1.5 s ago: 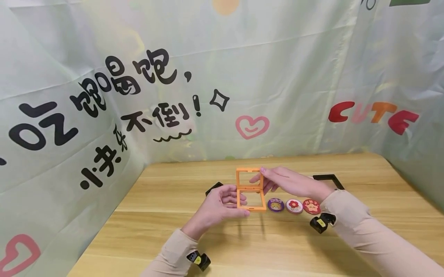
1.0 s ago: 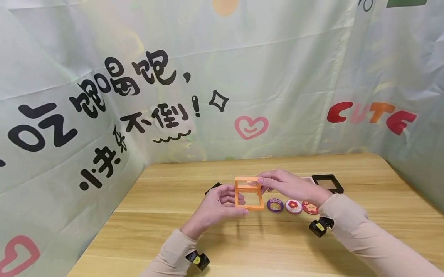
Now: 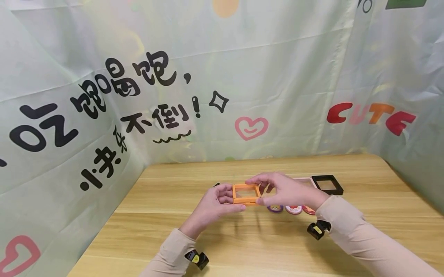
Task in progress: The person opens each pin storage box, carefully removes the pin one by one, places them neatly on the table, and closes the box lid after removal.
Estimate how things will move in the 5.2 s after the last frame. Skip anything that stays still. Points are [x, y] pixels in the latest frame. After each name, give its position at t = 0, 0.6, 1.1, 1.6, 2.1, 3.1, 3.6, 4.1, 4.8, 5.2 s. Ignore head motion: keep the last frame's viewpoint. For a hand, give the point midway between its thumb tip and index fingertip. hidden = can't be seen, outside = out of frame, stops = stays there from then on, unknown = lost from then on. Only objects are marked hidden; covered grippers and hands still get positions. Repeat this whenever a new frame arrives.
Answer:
orange pin storage box: [246, 194] [248, 196] [248, 195] [248, 199] [247, 192] [274, 183] [280, 186] [282, 188] stops
right hand: [255, 193] [255, 197] [250, 196] [250, 199] [250, 194] [274, 185] [280, 188] [282, 190] stops

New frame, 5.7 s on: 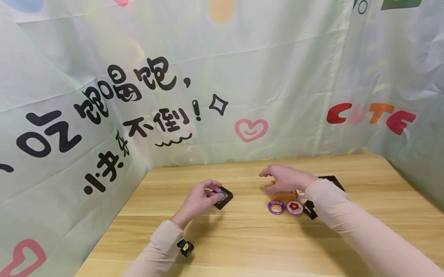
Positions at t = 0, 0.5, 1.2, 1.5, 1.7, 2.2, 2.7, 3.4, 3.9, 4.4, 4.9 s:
round blue pin: [221, 195] [221, 195] [219, 195] [219, 196] [219, 197] [221, 198] [223, 200] [226, 201] [225, 201] [226, 201] [229, 203]
left hand: [226, 193] [218, 188] [218, 190] [217, 194] [219, 194] [222, 197] [225, 208] [226, 208] [226, 209] [227, 209] [230, 209]
right hand: [265, 185] [240, 189] [227, 203] [230, 201] [232, 200] [236, 200] [238, 203] [240, 204] [240, 204] [241, 205] [244, 209]

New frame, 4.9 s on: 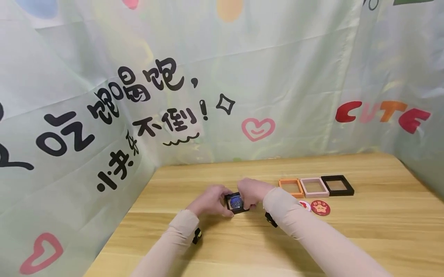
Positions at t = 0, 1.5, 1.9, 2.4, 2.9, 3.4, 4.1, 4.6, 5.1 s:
black pin storage box: [236, 202] [254, 194] [259, 198] [263, 199] [263, 200] [262, 201] [258, 201] stops
round blue pin: [236, 202] [254, 194] [259, 197] [263, 198] [264, 199] [263, 201] [259, 201] stops
left hand: [237, 208] [252, 198] [258, 202] [262, 203] [264, 205] [264, 207] [260, 206] stops
right hand: [251, 207] [259, 199] [262, 199] [267, 202] [269, 204] [270, 207] stops

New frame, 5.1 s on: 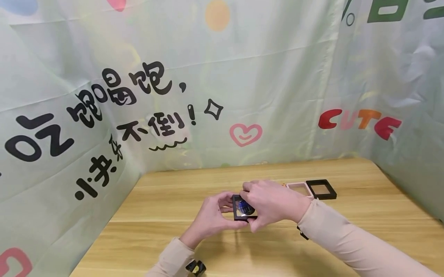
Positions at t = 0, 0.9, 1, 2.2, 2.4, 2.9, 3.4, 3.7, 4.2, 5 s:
left hand: [248, 212] [247, 210] [246, 210] [247, 210] [247, 211] [248, 212] [250, 216] stops
right hand: [255, 213] [249, 208] [248, 205] [248, 194] [251, 192] [250, 188] [250, 186] [251, 186] [253, 195] [255, 190]

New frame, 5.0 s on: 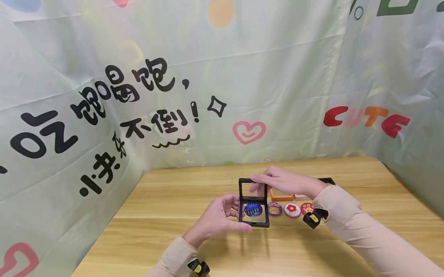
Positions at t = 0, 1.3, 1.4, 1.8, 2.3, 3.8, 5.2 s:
black pin storage box: [254, 203] [244, 193] [244, 192] [242, 191] [240, 191] [234, 192] [234, 190]
round blue pin: [253, 209] [244, 199] [244, 199] [243, 197] [240, 197] [251, 192] [259, 205]
left hand: [254, 217] [246, 207] [246, 206] [245, 203] [245, 203] [236, 203] [235, 203]
right hand: [258, 188] [252, 191] [251, 193] [246, 200] [241, 201] [249, 195] [258, 208]

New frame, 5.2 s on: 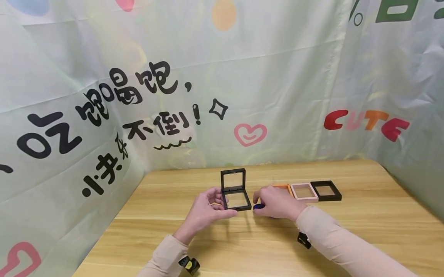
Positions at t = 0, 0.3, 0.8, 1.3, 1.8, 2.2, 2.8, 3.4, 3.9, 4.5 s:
black pin storage box: [235, 192] [235, 192] [236, 192] [237, 191] [238, 192] [244, 195] [248, 196] [248, 198] [248, 198] [255, 195]
left hand: [236, 204] [236, 204] [237, 204] [239, 203] [239, 204] [246, 206] [249, 207] [248, 200] [249, 201] [255, 197]
right hand: [258, 209] [258, 213] [259, 214] [260, 214] [260, 194] [258, 182] [252, 183] [253, 194] [254, 198] [261, 198]

